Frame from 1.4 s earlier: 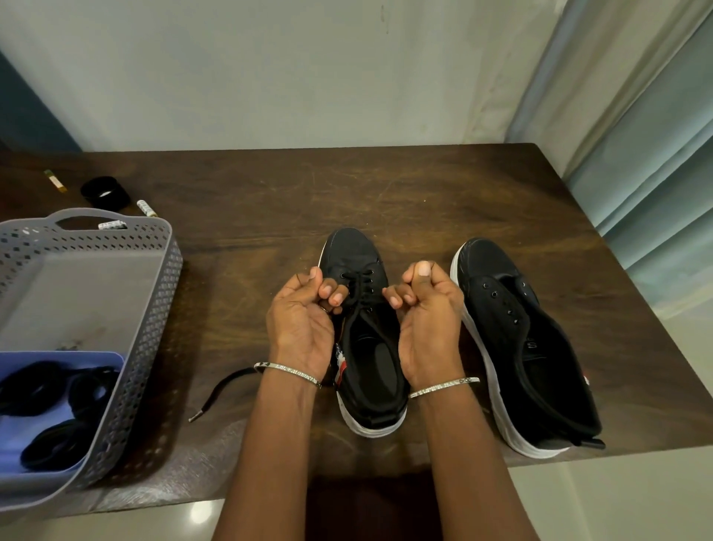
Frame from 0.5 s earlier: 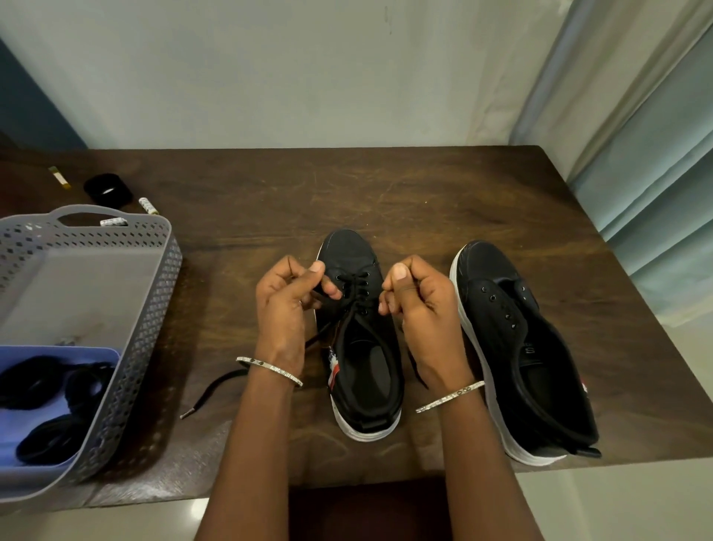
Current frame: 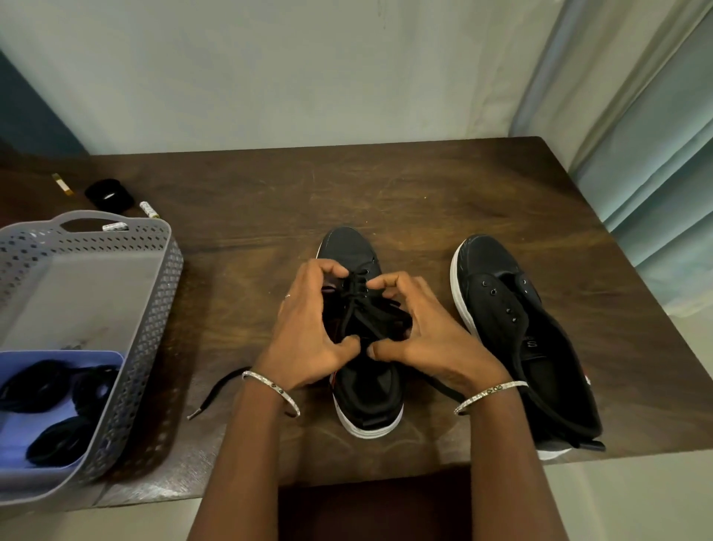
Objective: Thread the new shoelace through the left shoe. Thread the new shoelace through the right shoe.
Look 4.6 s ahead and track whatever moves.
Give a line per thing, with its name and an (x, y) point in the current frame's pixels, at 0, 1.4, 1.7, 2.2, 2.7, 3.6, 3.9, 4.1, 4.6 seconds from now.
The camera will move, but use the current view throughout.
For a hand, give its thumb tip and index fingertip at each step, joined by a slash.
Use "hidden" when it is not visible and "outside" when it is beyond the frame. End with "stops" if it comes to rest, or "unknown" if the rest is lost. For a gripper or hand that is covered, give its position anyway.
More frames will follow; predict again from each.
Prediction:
black sneaker with white sole: (360, 332) (355, 334) (352, 332) (335, 326) (327, 332) (301, 358) stops
black sneaker with white sole: (522, 344) (522, 344) (522, 344) (522, 344) (516, 346) (422, 340) (418, 334) (425, 353) (425, 353)
black shoelace: (359, 301) (351, 286) (349, 282) (336, 289) (333, 298) (304, 316) (294, 313) stops
left hand: (360, 337)/(346, 276) (345, 316)/(350, 296) (341, 314)/(345, 287) (327, 334)/(321, 287) (302, 352)/(316, 289) (260, 377)/(275, 325) (233, 388)/(243, 366) (146, 403)/(162, 386) outside/(1, 420)
right hand: (366, 353)/(364, 287) (367, 372)/(359, 277) (356, 365)/(357, 273) (333, 351)/(344, 270) (511, 341)/(512, 326) (397, 412)/(431, 353) (383, 395)/(414, 352) (264, 402)/(264, 402) (42, 428)/(40, 431)

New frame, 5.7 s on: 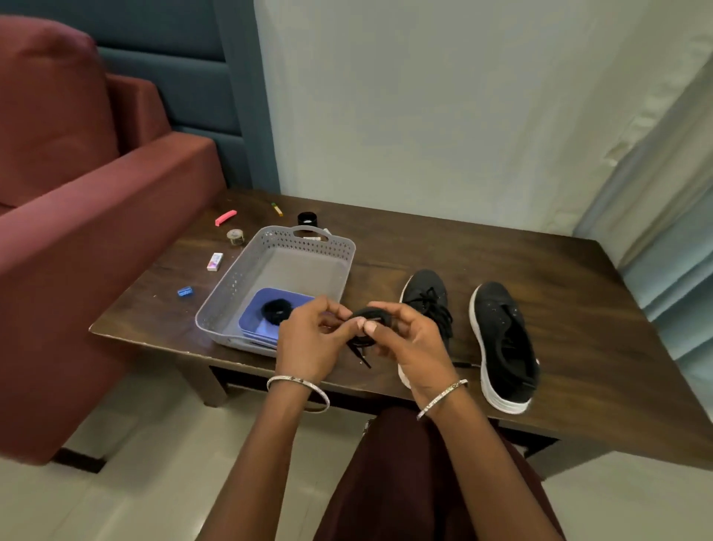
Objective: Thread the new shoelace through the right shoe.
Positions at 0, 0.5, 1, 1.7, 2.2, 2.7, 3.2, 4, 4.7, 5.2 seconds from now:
black shoelace: (369, 325) (517, 364) (578, 337) (609, 417) (572, 362) (542, 376) (580, 379) (577, 378) (583, 373) (579, 379)
left hand: (360, 322)/(348, 320) (438, 339)/(445, 334) (427, 263)/(420, 254) (576, 303)/(567, 288) (528, 274)/(519, 267) (516, 325)/(493, 296) (479, 305)/(485, 299) (473, 303)/(488, 302) (463, 273)/(469, 275) (475, 302)/(478, 301)
right hand: (366, 326)/(368, 307) (564, 410)/(569, 370) outside (607, 333)/(605, 289) (547, 283)/(544, 281) (524, 306)/(520, 306) (499, 307)/(502, 302) (499, 307)/(493, 306) (490, 312)/(490, 303) (489, 309)/(489, 323)

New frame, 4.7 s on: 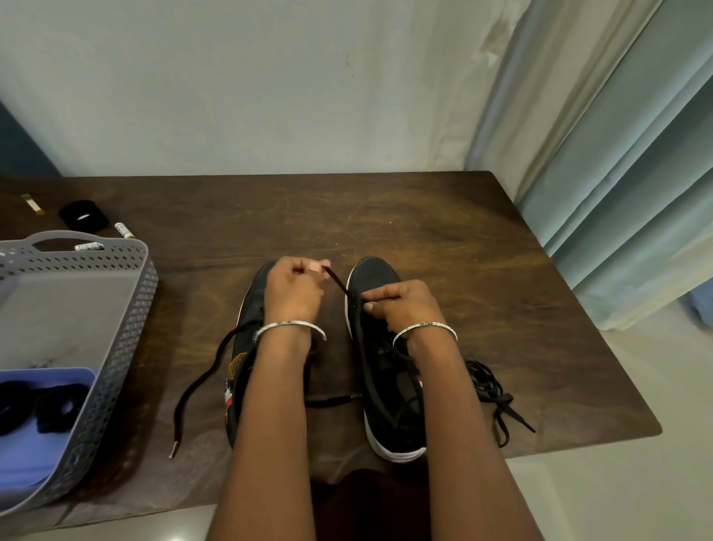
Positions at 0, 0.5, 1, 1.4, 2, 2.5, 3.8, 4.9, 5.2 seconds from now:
black shoelace: (488, 388) (486, 386) (471, 384) (448, 359) (331, 280) (371, 305) (391, 305) (341, 299) (354, 303)
left hand: (312, 265)/(317, 268) (339, 303)/(342, 301) (336, 295)/(338, 306) (336, 293)/(339, 306) (286, 227)/(292, 233) (350, 307)/(345, 294) (350, 295)/(346, 300) (326, 264)/(344, 252) (353, 295)/(347, 297)
right hand: (364, 310)/(360, 300) (363, 305)/(368, 324) (407, 328)/(420, 347) (406, 272)/(413, 281) (359, 314)/(360, 309) (373, 313)/(377, 322) (406, 291)/(411, 291) (375, 310)/(386, 317) (376, 315)/(388, 311)

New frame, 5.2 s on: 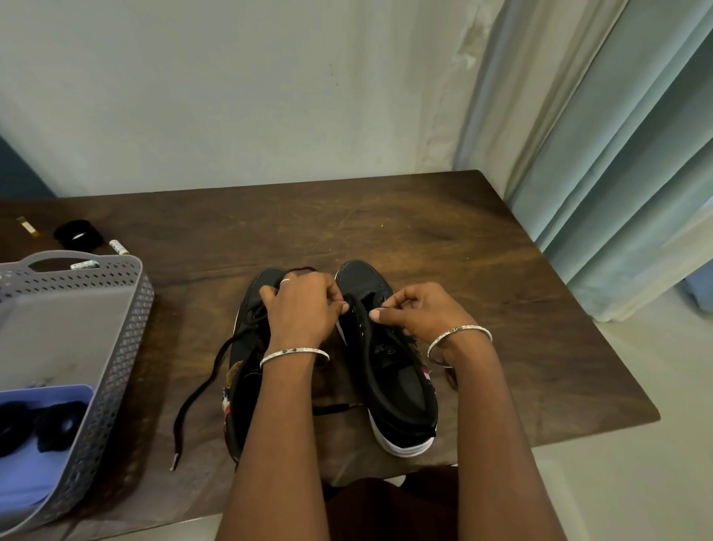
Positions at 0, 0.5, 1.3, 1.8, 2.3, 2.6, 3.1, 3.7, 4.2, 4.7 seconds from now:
black shoelace: (348, 306) (327, 275) (400, 288) (390, 293) (411, 277) (414, 274) (395, 256) (398, 273) (375, 251) (391, 262)
left hand: (346, 298)/(341, 301) (305, 246)/(307, 250) (372, 292)/(378, 291) (387, 298)/(386, 288) (367, 297)/(367, 284) (380, 286)/(383, 275) (375, 263)/(374, 262) (349, 259)/(352, 231) (322, 245)/(323, 251) (373, 259)/(372, 243)
right hand: (369, 316)/(382, 312) (371, 312)/(383, 317) (421, 290)/(418, 281) (381, 292)/(378, 278) (446, 267)/(446, 261) (451, 261)/(454, 249) (411, 256)/(418, 251) (423, 254)/(433, 252) (427, 259)/(432, 254) (401, 260)/(400, 247)

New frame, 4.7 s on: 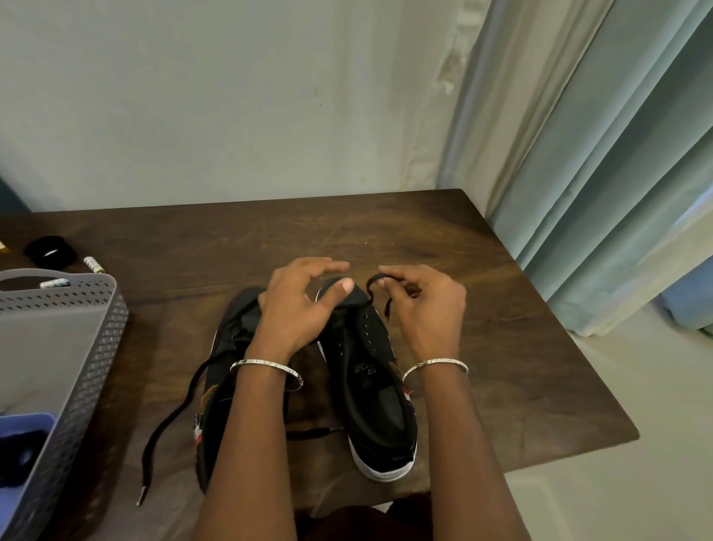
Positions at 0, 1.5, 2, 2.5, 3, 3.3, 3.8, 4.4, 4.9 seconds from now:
black shoelace: (372, 282) (309, 329) (363, 288) (350, 285) (339, 292) (281, 310) (287, 314) (291, 313) (377, 307)
left hand: (352, 280)/(352, 263) (321, 291)/(330, 298) (317, 299)/(326, 306) (345, 259)/(364, 264) (338, 289)/(341, 288) (351, 299)/(351, 303) (360, 307)/(363, 310) (360, 309)/(368, 312) (379, 313)/(346, 279)
right hand: (382, 280)/(381, 267) (378, 273)/(366, 300) (391, 273)/(384, 280) (350, 279)/(349, 294) (350, 331)/(363, 312) (356, 320)/(364, 319) (392, 323)/(371, 324) (383, 314)/(373, 321) (381, 298)/(379, 304)

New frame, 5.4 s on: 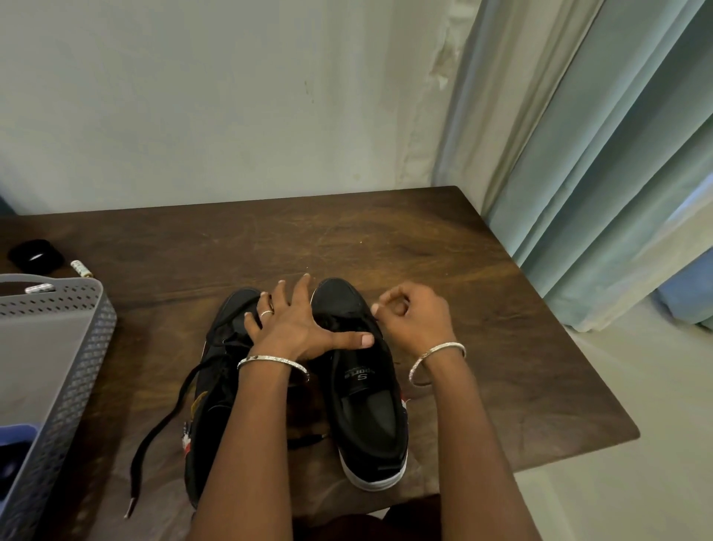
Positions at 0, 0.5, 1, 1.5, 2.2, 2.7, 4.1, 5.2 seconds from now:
black shoelace: (368, 313) (387, 308) (373, 288) (374, 318) (383, 310) (381, 308) (348, 329) (343, 327)
left hand: (371, 339)/(307, 272) (368, 334)/(299, 274) (367, 335)/(308, 281) (368, 335)/(296, 278) (369, 333)/(293, 275) (368, 335)/(295, 276) (302, 314)/(300, 332) (304, 321)/(307, 333)
right hand: (375, 302)/(379, 304) (419, 252)/(425, 269) (385, 271)/(381, 281) (370, 317)/(376, 330) (371, 301)/(371, 311) (376, 308)/(385, 300) (370, 319)/(380, 327) (355, 328)/(360, 326)

